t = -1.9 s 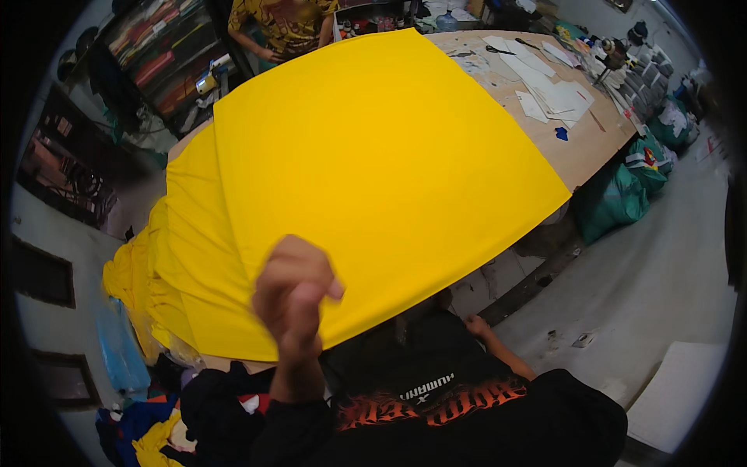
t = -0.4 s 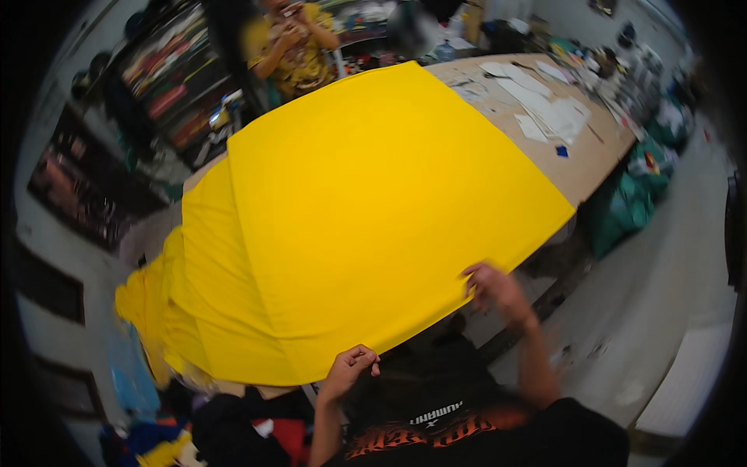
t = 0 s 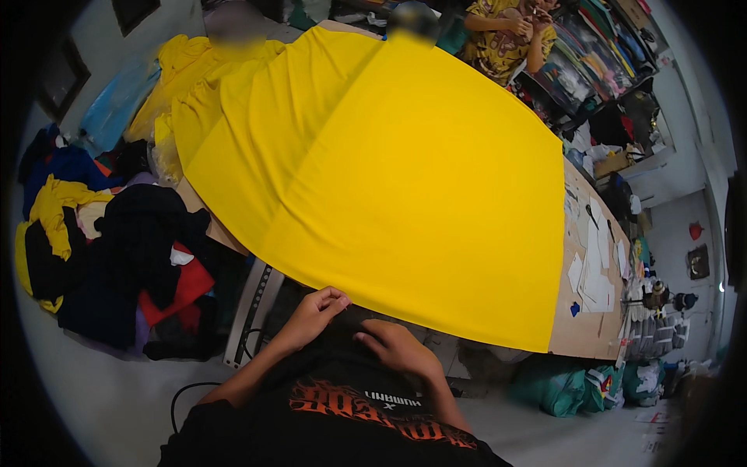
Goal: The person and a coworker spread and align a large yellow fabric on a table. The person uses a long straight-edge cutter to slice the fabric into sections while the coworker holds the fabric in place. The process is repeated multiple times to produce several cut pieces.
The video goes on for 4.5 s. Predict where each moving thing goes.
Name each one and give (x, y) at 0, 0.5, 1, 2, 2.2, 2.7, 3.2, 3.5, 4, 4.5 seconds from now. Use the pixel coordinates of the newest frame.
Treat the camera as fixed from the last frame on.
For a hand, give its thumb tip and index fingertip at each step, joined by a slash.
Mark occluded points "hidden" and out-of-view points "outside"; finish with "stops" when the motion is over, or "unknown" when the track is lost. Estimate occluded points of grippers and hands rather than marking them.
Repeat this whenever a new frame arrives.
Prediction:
left hand: (347, 298)/(348, 302) (354, 353)/(337, 344) (357, 352)/(355, 339) (334, 308)/(338, 315) (346, 293)/(352, 299) (336, 310)/(332, 315) (354, 312)/(349, 309) (359, 315)/(353, 313) (368, 325)/(356, 322) (361, 319)/(358, 308)
right hand: (360, 337)/(363, 333) (371, 303)/(358, 292) (373, 354)/(370, 348) (351, 321)/(343, 312) (351, 317)/(343, 300) (350, 323)/(348, 307) (361, 332)/(357, 314) (374, 330)/(369, 314) (374, 317)/(380, 310) (378, 330)/(375, 323)

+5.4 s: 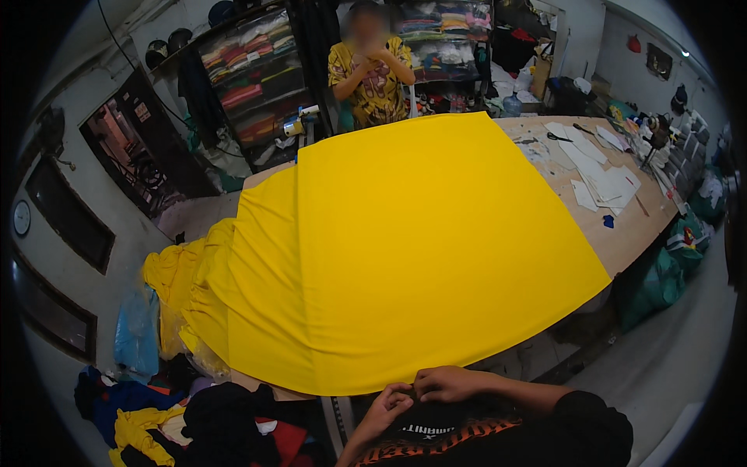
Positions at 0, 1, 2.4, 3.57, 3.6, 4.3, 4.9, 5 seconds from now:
left hand: (410, 402)/(410, 390) (420, 408)/(417, 394) (448, 394)/(444, 403) (505, 340)/(497, 354) (500, 335)/(494, 350) (419, 410)/(416, 418) (418, 407)/(415, 412) (420, 408)/(418, 412)
right hand: (423, 401)/(421, 398) (430, 389)/(427, 385) (453, 386)/(451, 387) (569, 277)/(574, 267) (573, 276)/(579, 266) (527, 417)/(527, 417) (557, 343)/(557, 341) (548, 347)/(549, 341)

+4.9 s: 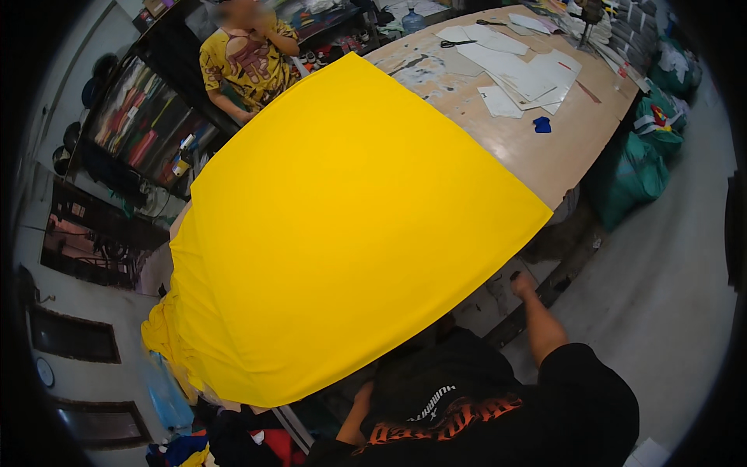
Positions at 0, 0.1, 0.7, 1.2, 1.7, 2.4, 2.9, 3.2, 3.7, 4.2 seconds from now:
left hand: (377, 383)/(378, 387) (381, 383)/(382, 386) (360, 382)/(363, 383) (350, 386)/(353, 385) (350, 387)/(356, 385) (261, 374)/(258, 368) (271, 379)/(258, 376) (272, 381)/(259, 378) (275, 381)/(263, 378) (269, 389)/(253, 385)
right hand: (515, 279)/(516, 274) (505, 286)/(506, 277) (449, 324)/(453, 315) (437, 329)/(440, 321) (430, 335)/(431, 328) (472, 288)/(465, 290) (461, 286)/(461, 288) (458, 285)/(454, 291) (462, 287)/(454, 297) (459, 289)/(452, 299)

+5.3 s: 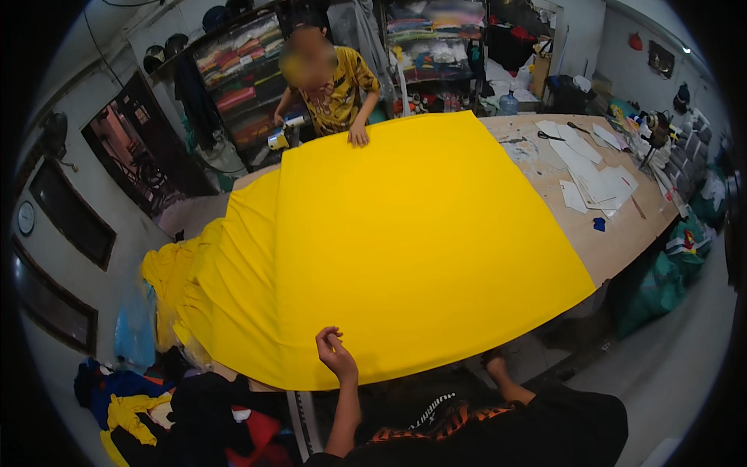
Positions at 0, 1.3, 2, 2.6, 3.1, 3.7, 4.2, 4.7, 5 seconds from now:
long yellow fabric: (236, 280) (236, 280) (236, 280) (236, 280) (236, 280) (236, 280) (236, 280) (229, 299) (238, 278)
electric fabric cutter with white handle: (280, 137) (280, 413) (267, 265) (281, 133) stops
long metal straight-edge rail: (303, 420) (303, 420) (303, 420) (303, 420) (271, 293) (267, 299) (273, 299) (321, 413) (321, 413)
left hand: (331, 333)/(334, 330) (280, 451)/(284, 442) (270, 305)/(275, 299) (280, 388)/(277, 384) (296, 424)/(311, 435) (284, 428)/(302, 442) (285, 429)/(303, 441) (281, 377)/(279, 388) (276, 358)/(279, 365)
right hand: (485, 352)/(484, 354) (497, 346)/(492, 345) (498, 358)/(496, 359) (389, 320)/(390, 308) (322, 362)/(321, 340) (316, 379)/(307, 365) (307, 320)/(302, 304) (437, 320)/(442, 302) (436, 322)/(441, 305)

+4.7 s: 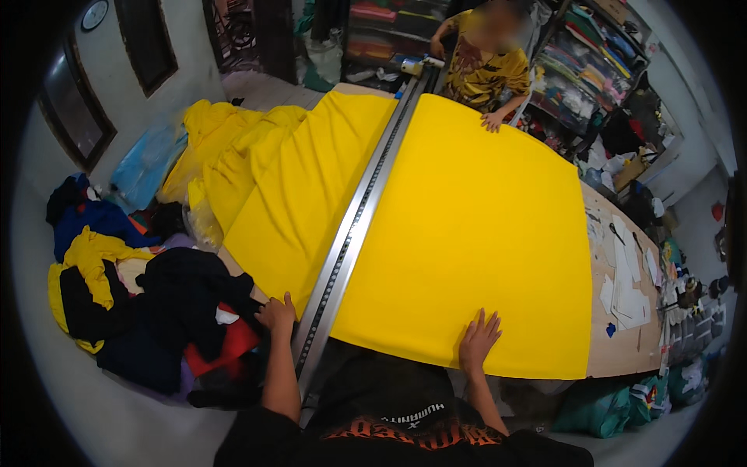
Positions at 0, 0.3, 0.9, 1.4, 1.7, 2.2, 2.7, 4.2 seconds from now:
long yellow fabric: (286, 193) (303, 176) (442, 192) (537, 240) (538, 245) (543, 250) (520, 255) (500, 290)
left hand: (287, 298)/(276, 307) (289, 275)/(286, 282) (471, 284)/(472, 303) (505, 293)/(514, 284) (381, 274)/(381, 268) (378, 258)/(374, 245) (341, 299)/(338, 299) (313, 317)/(318, 320)
right hand: (473, 325)/(485, 311) (470, 325)/(481, 313) (502, 304)/(450, 297) (653, 322)/(650, 310) (616, 340)/(612, 329) (594, 326)/(588, 323) (539, 367)/(542, 365) (546, 365)/(544, 372)

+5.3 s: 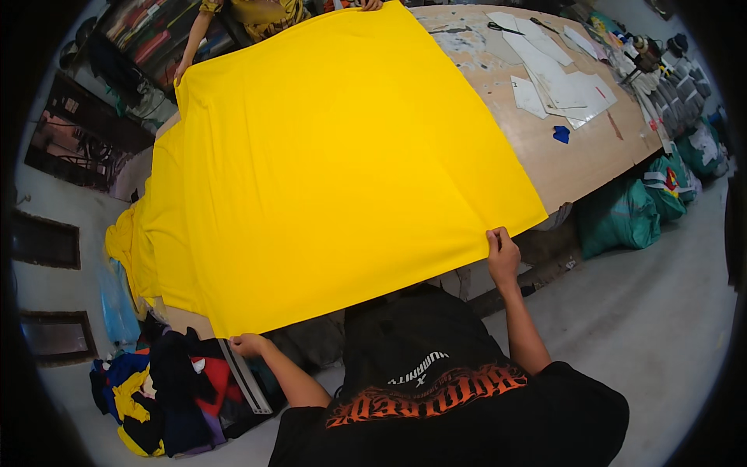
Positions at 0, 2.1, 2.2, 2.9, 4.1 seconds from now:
long yellow fabric: (333, 169) (318, 173) (314, 172) (306, 178) (306, 178)
left hand: (231, 339)/(233, 339) (229, 341)/(234, 344) (227, 341)/(231, 343) (221, 314)/(211, 312) (220, 316)/(216, 316)
right hand: (491, 232)/(494, 236) (481, 222)/(486, 225) (483, 221)/(488, 223) (449, 221)/(463, 204) (448, 214)/(465, 202)

